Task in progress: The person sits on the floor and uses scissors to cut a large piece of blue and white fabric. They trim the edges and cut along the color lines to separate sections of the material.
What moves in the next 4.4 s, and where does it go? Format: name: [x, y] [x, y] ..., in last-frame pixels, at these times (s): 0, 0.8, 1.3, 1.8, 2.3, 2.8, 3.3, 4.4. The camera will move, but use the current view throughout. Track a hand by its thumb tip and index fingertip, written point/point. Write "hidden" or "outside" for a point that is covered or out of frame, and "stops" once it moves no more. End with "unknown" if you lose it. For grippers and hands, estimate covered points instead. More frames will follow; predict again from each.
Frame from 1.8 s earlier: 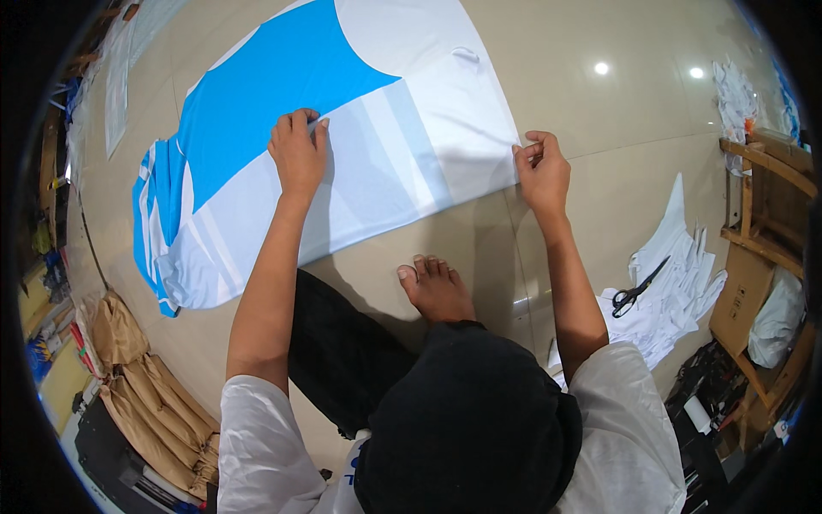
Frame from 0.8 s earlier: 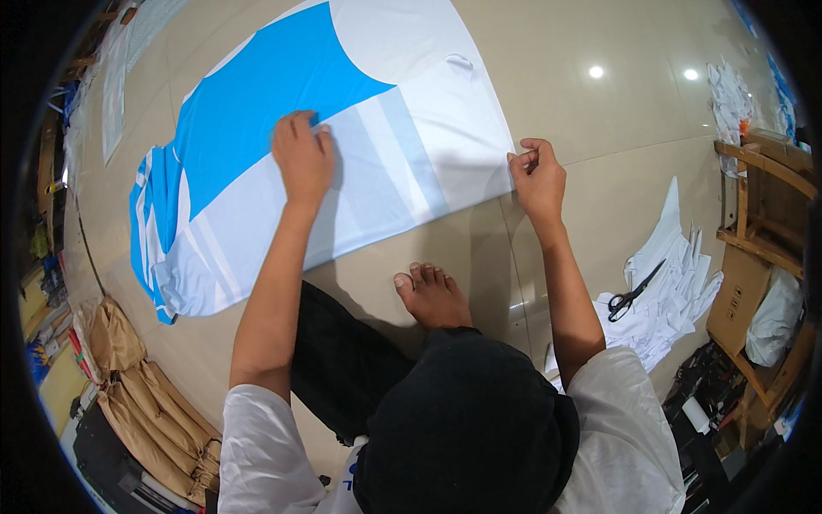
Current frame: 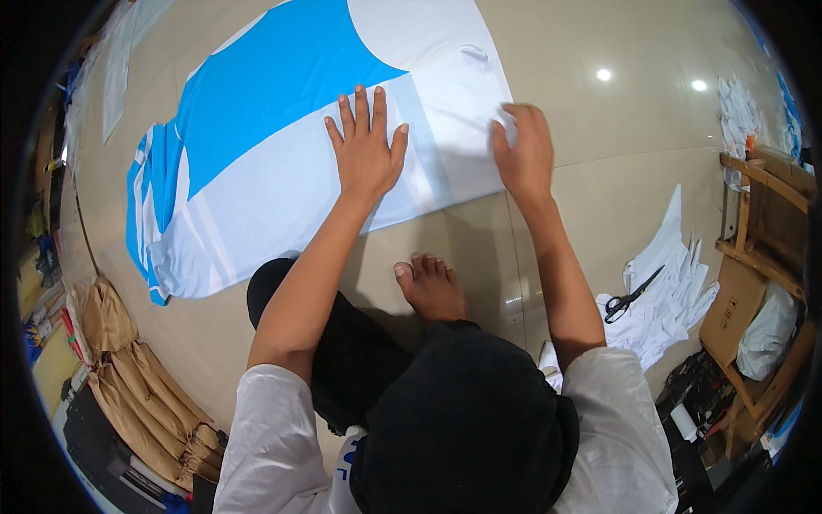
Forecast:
black scissors: [631, 298] [631, 298] [634, 285] [648, 295] [662, 306] [577, 247] [479, 262] [470, 250]
right hand: [496, 124]/[506, 105] [490, 121]/[508, 87] [607, 289]/[614, 286] [609, 295]/[619, 297] [641, 307]/[639, 311] [556, 270]/[565, 274] [481, 277]/[489, 287] [476, 264]/[483, 279]

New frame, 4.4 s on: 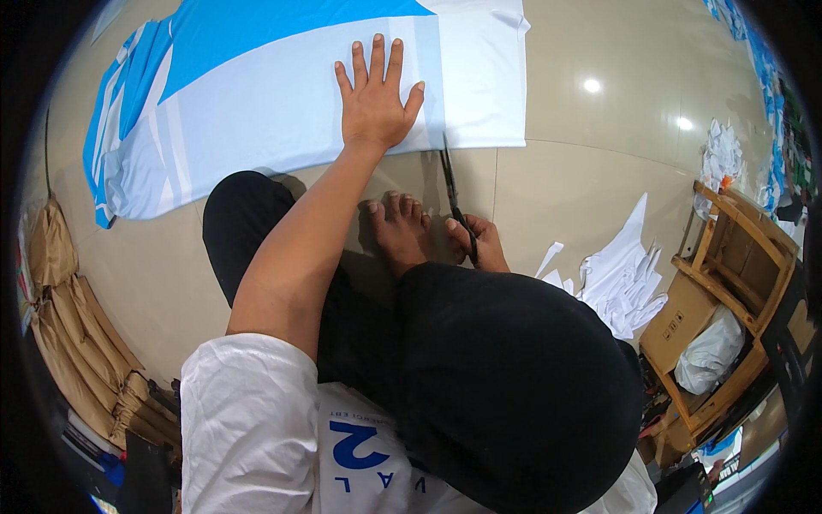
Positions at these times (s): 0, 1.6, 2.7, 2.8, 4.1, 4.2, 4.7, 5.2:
black scissors: [453, 199] [453, 187] [451, 170] [452, 170] [449, 154] [449, 152] [448, 139] [445, 126]
right hand: [449, 219]/[451, 236] [441, 209]/[444, 225] [439, 194]/[443, 211] [439, 194]/[443, 212] [437, 180]/[443, 196] [438, 178]/[445, 195] [437, 162]/[445, 181] [436, 149]/[446, 169]

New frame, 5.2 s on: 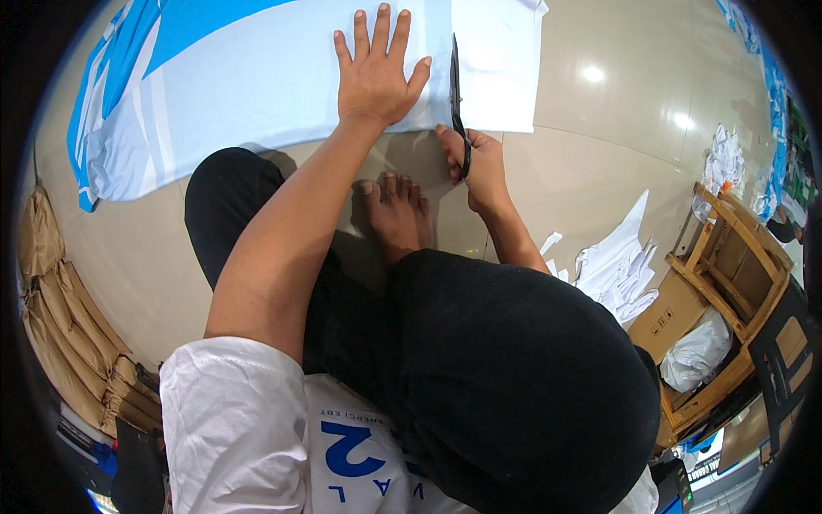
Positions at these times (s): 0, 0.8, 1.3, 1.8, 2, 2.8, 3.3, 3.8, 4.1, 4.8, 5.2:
black scissors: [456, 105] [456, 84] [456, 72] [457, 69] [458, 57] [459, 47] [458, 45] [498, 51] [511, 28] [505, 22] [504, 23]
right hand: [439, 128]/[448, 150] [439, 106]/[453, 128] [440, 91]/[453, 115] [438, 90]/[449, 109] [439, 77]/[451, 97] [441, 67]/[453, 85] [440, 67]/[453, 83] [493, 75]/[509, 92] [520, 54]/[541, 66] [515, 46]/[535, 56] [513, 47]/[535, 57]

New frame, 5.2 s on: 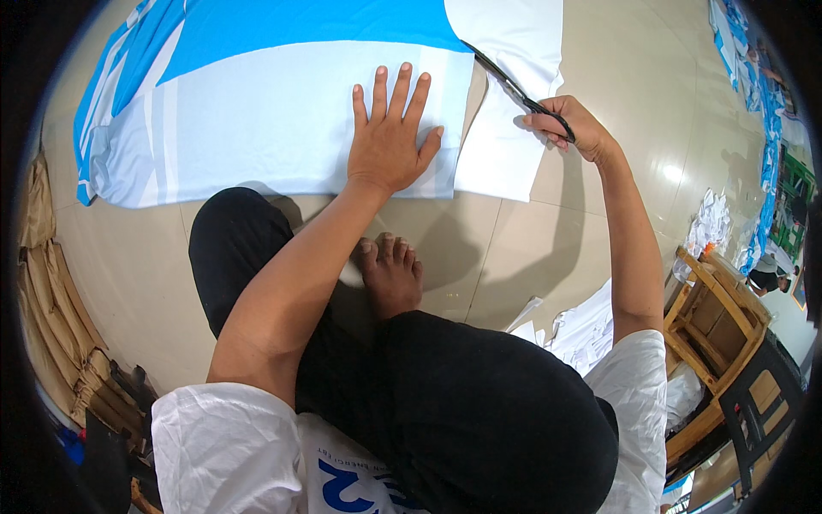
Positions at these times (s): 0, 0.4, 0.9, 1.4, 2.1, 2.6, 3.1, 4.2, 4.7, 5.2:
black scissors: [518, 94] [512, 98] [499, 89] [495, 86] [487, 91] [479, 79] [473, 79] [461, 69] [456, 61] [453, 56]
right hand: [523, 120]/[542, 132] [514, 123]/[534, 137] [501, 114]/[518, 130] [495, 114]/[518, 130] [481, 116]/[498, 133] [472, 106]/[489, 122] [465, 109]/[479, 124] [449, 95]/[460, 110] [443, 86]/[455, 104] [437, 78]/[448, 97]

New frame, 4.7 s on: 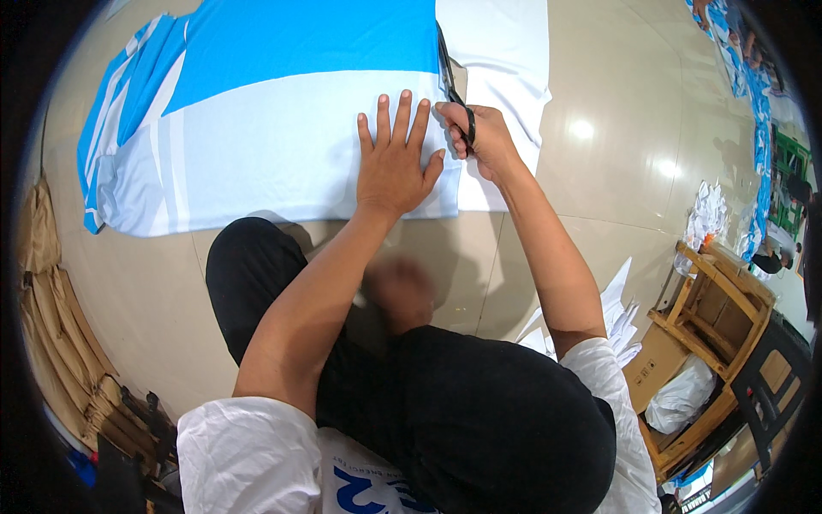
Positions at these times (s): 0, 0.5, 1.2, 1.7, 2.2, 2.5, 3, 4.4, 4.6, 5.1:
black scissors: [450, 84] [446, 79] [442, 68] [437, 67] [435, 57] [433, 54] [435, 51] [433, 28] stops
right hand: [439, 108]/[451, 125] [433, 101]/[444, 118] [426, 87]/[436, 106] [420, 85]/[432, 102] [418, 74]/[428, 90] [416, 71]/[424, 85] [415, 68]/[425, 82] [414, 43]/[423, 57] stops

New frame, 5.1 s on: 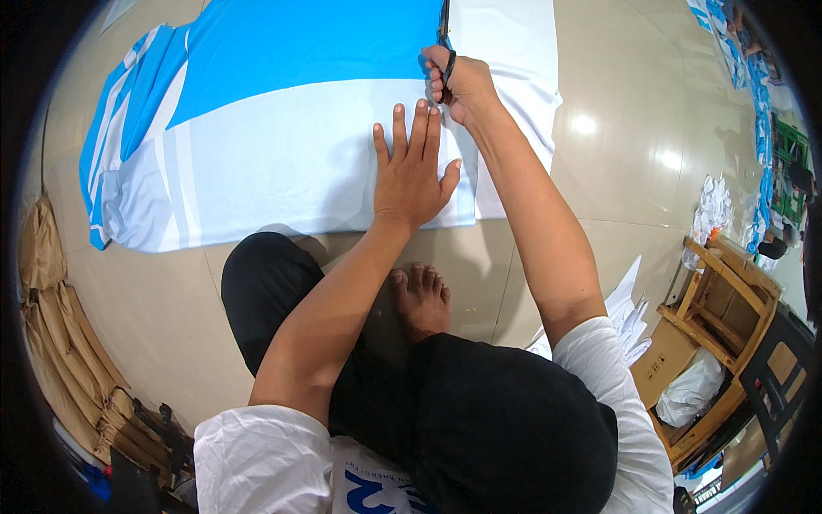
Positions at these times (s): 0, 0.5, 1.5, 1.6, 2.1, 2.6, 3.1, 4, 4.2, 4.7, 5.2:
large blue and white fabric: [308, 102] [308, 102] [308, 102] [308, 102] [308, 102] [308, 102] [308, 102] [308, 102] [312, 94] [350, 80] [389, 75]
black scissors: [444, 36] [445, 21] [445, 14] [445, 14] [448, 9] [445, 5] [452, 4] [487, 11] [574, 102] [611, 322] [569, 228]
white fabric offcut: [521, 82] [521, 82] [521, 82] [521, 82] [521, 82] [521, 82] [521, 82] [521, 81] [553, 146] [563, 326] hidden
right hand: [421, 51]/[431, 65] [426, 38]/[431, 51] [425, 26]/[428, 39] [425, 26]/[428, 38] [428, 20]/[431, 32] [422, 15]/[432, 25] [429, 8]/[438, 20] [480, 32]/[502, 46] [561, 126]/[573, 137] [599, 318]/[597, 329] [553, 247]/[555, 257]

